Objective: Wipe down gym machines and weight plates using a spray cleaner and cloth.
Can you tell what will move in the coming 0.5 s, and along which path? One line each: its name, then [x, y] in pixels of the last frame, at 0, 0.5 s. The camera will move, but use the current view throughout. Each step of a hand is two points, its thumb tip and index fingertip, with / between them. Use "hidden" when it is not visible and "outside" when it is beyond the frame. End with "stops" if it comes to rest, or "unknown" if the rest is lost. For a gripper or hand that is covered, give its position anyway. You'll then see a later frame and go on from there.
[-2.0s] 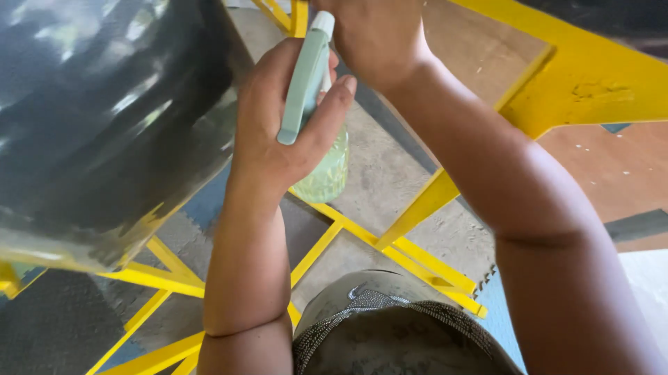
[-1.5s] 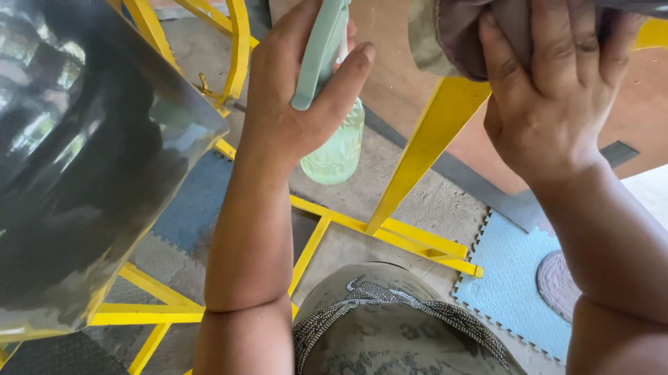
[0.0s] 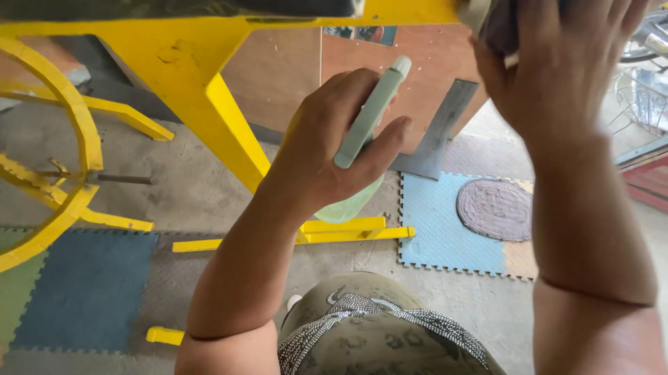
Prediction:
green spray bottle: [360, 154] [396, 156]
grey cleaning cloth: [496, 23] [487, 4]
left hand: [406, 125]/[378, 114] [443, 123]/[420, 109]
right hand: [502, 24]/outside [487, 33]/outside

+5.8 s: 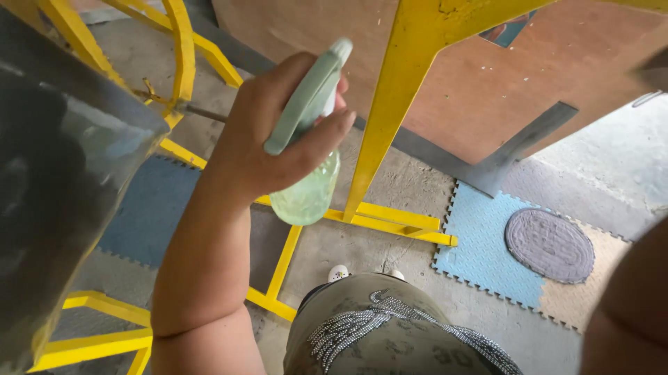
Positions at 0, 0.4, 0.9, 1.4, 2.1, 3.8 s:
green spray bottle: [311, 144] [292, 184] [345, 189] [418, 217] [501, 279] outside
grey cleaning cloth: [653, 71] [390, 81] [466, 87] [386, 151] [433, 72] outside
left hand: [347, 120]/[334, 99] [320, 165]/[318, 145] [366, 165]/[361, 144] [427, 186]/[413, 176] [508, 243]/[488, 231] outside
right hand: [514, 122]/[517, 103] [377, 122]/[366, 104] [437, 118]/[434, 95] [367, 183]/[382, 143] [416, 84]/[444, 43] outside

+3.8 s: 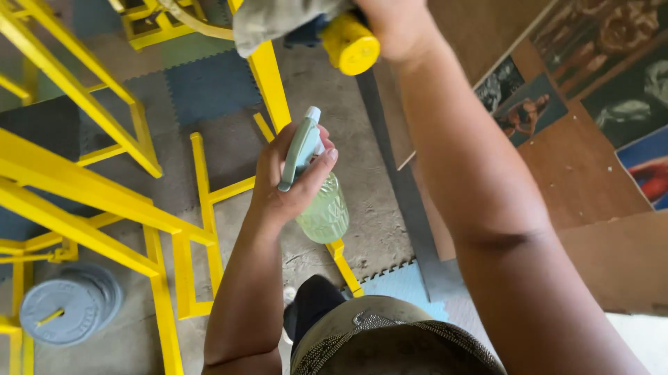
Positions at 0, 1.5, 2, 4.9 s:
green spray bottle: [314, 182] [371, 73] outside outside
grey cleaning cloth: [287, 19] outside outside outside
left hand: [332, 154]/[322, 140] [374, 53]/[356, 39] outside outside
right hand: [354, 3]/outside outside outside outside

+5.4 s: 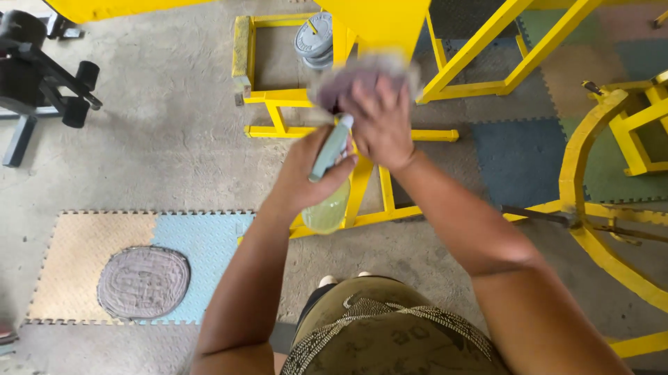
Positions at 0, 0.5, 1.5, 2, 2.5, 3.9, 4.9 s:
green spray bottle: [330, 182] [314, 195] [313, 184] [383, 172] [424, 183] [502, 110] outside
grey cleaning cloth: [360, 83] [360, 77] [376, 71] [404, 121] [394, 78] outside outside
left hand: [352, 162]/[345, 148] [338, 179]/[333, 163] [334, 170]/[328, 153] [400, 153]/[391, 136] [429, 156]/[420, 144] [527, 83]/[534, 54] outside
right hand: [354, 126]/[344, 103] [367, 113]/[347, 91] [380, 107]/[365, 96] [392, 145]/[394, 124] [400, 74]/[383, 67] outside outside

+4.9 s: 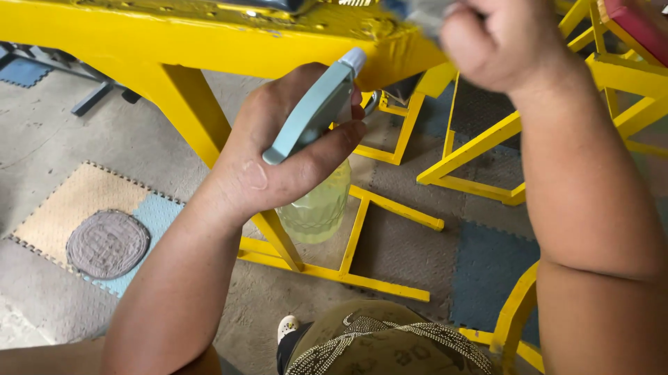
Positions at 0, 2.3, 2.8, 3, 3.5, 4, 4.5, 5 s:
green spray bottle: [314, 158] [370, 177] [453, 144] [491, 131] [536, 111] [503, 130] [441, 175] [424, 187]
grey cleaning cloth: [423, 15] hidden [552, 9] outside outside [489, 5] [483, 67] hidden
left hand: [350, 138]/[351, 113] [401, 163]/[401, 139] [479, 129]/[477, 103] [522, 119]/[516, 94] [564, 95]/[557, 75] [524, 109]/[515, 91] [460, 149]/[452, 135] [437, 164]/[429, 152]

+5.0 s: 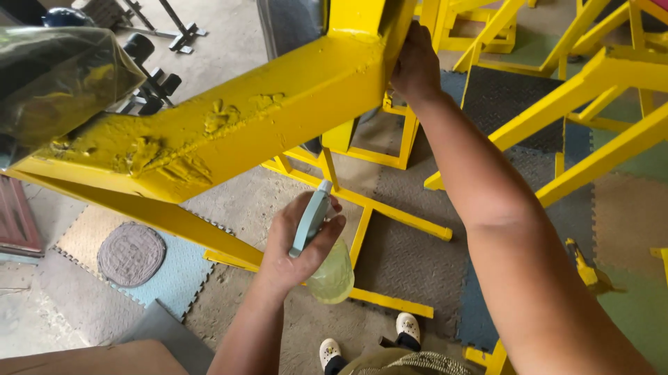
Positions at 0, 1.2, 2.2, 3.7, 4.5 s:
green spray bottle: [324, 247] [310, 299] [391, 335] [436, 338] [435, 343]
grey cleaning cloth: hidden [373, 250] [401, 349] [427, 372] [414, 367]
left hand: [339, 221]/[332, 206] [330, 286]/[332, 269] [397, 340]/[403, 328] [431, 340]/[439, 338] [431, 344]/[444, 345]
right hand: [389, 54]/[385, 42] [388, 244]/[387, 226] [382, 356]/[387, 341] [420, 373]/outside [410, 357]/[420, 368]

